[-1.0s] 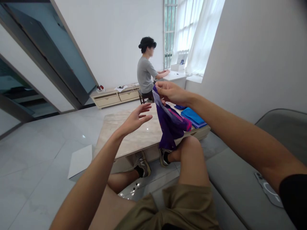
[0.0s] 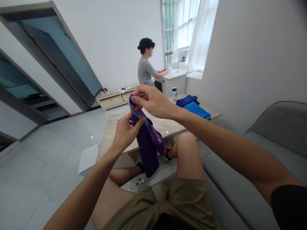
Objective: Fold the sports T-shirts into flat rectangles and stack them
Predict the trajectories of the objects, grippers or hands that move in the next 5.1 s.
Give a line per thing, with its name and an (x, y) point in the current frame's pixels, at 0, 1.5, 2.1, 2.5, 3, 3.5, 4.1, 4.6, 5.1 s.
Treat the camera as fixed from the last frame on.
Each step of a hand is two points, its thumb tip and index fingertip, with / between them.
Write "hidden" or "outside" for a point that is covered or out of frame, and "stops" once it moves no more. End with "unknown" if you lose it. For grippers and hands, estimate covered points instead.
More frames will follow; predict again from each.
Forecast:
purple sports T-shirt with pink pattern: (148, 139) (139, 137) (145, 137) (138, 141) (140, 142) (138, 129) (145, 127) stops
left hand: (147, 118)/(142, 120) (116, 124)/(115, 119) (116, 141)/(120, 139) (112, 132)/(116, 138) (116, 144)/(119, 146) (110, 119)/(109, 123) (130, 137)/(130, 133) (135, 147)/(135, 147) (134, 148)/(133, 148)
right hand: (123, 98)/(134, 99) (152, 85)/(154, 90) (166, 99)/(170, 102) (165, 124)/(172, 120) (171, 117)/(168, 116) (157, 102)/(160, 102) (160, 125)/(157, 122) (171, 134)/(170, 132) (173, 135)/(171, 134)

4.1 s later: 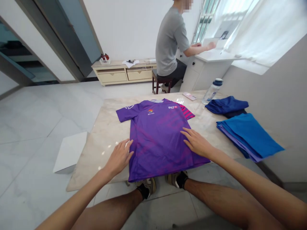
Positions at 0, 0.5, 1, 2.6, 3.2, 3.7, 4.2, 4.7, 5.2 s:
purple sports T-shirt with pink pattern: (158, 137) (161, 136) (157, 137) (172, 114) (156, 138) (144, 62) (158, 137) (154, 147) (155, 147)
left hand: (132, 151)/(133, 142) (138, 172)/(137, 171) (135, 174)/(135, 173) unknown
right hand: (184, 140)/(180, 133) (201, 162)/(199, 156) (203, 163)/(200, 160) outside (251, 48)/(250, 49) outside (227, 145)/(219, 139) (211, 170)/(205, 165) (205, 167)/(201, 169)

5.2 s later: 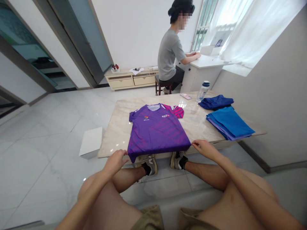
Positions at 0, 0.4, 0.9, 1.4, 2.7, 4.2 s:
purple sports T-shirt with pink pattern: (156, 130) (157, 131) (158, 131) (157, 134) (159, 135) (157, 138)
left hand: (127, 160)/(128, 156) (131, 145)/(130, 145) (130, 154)/(129, 157) (128, 124)/(127, 122) (122, 127)/(121, 128) (139, 141)/(139, 134)
right hand: (193, 145)/(191, 147) (185, 137)/(187, 135) (191, 145)/(193, 147) (168, 130)/(170, 132) (171, 133)/(173, 137) (187, 124)/(191, 126)

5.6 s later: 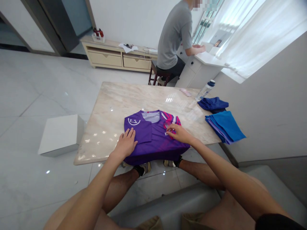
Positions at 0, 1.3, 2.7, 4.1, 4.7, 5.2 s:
purple sports T-shirt with pink pattern: (153, 137) (153, 136) (160, 130) (165, 132) (165, 131) (173, 138)
left hand: (136, 141)/(136, 131) (132, 124)/(131, 119) (133, 115)/(133, 115) (148, 152)/(148, 154) (192, 136)/(185, 133) (196, 152)/(198, 152)
right hand: (167, 131)/(167, 132) (170, 117)/(169, 115) (182, 114)/(181, 113) (195, 143)/(192, 145) (206, 143)/(203, 144) (200, 138)/(197, 142)

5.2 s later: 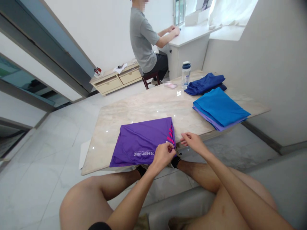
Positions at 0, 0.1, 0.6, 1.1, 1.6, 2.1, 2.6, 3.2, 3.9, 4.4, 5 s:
purple sports T-shirt with pink pattern: (143, 142) (143, 145) (129, 149) (129, 146) (125, 148) (127, 144) (127, 146) (100, 142) (69, 147) (82, 158) (120, 151)
left hand: (172, 151)/(174, 150) (172, 159)/(175, 158) (135, 163)/(137, 163) (117, 155)/(120, 157) (107, 152)/(111, 161) (114, 148)/(116, 148) (121, 142)/(122, 145) (70, 146)/(82, 141) outside (24, 162)/(28, 165) (101, 148)/(99, 152)
right hand: (179, 134)/(180, 138) (173, 135)/(175, 140) (151, 127)/(152, 131) (129, 127)/(129, 131) (124, 129)/(125, 132) (148, 141)/(148, 142) (140, 138)/(143, 138) (109, 134)/(119, 122) (10, 138)/(47, 118) (94, 136)/(101, 132) (126, 128)/(130, 128)

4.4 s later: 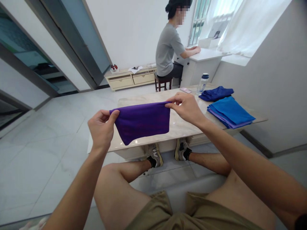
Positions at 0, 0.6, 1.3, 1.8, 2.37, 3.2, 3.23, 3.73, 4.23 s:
purple sports T-shirt with pink pattern: (142, 121) (150, 131) (154, 129) (154, 132) (130, 135) (118, 134) (119, 134) (118, 134) (125, 133)
left hand: (119, 110)/(112, 116) (134, 127)/(131, 131) (144, 140)/(142, 137) (145, 126)/(142, 126) (115, 136)/(113, 137) (126, 139)/(128, 140) (128, 140)/(130, 141) (128, 143)/(129, 143) (135, 154)/(134, 147)
right hand: (164, 103)/(165, 103) (157, 114)/(159, 115) (169, 135)/(167, 134) (188, 153)/(185, 155) (185, 159)/(184, 159) (174, 170)/(174, 172) (173, 170)/(173, 172) (171, 168)/(170, 170) (220, 148)/(216, 138)

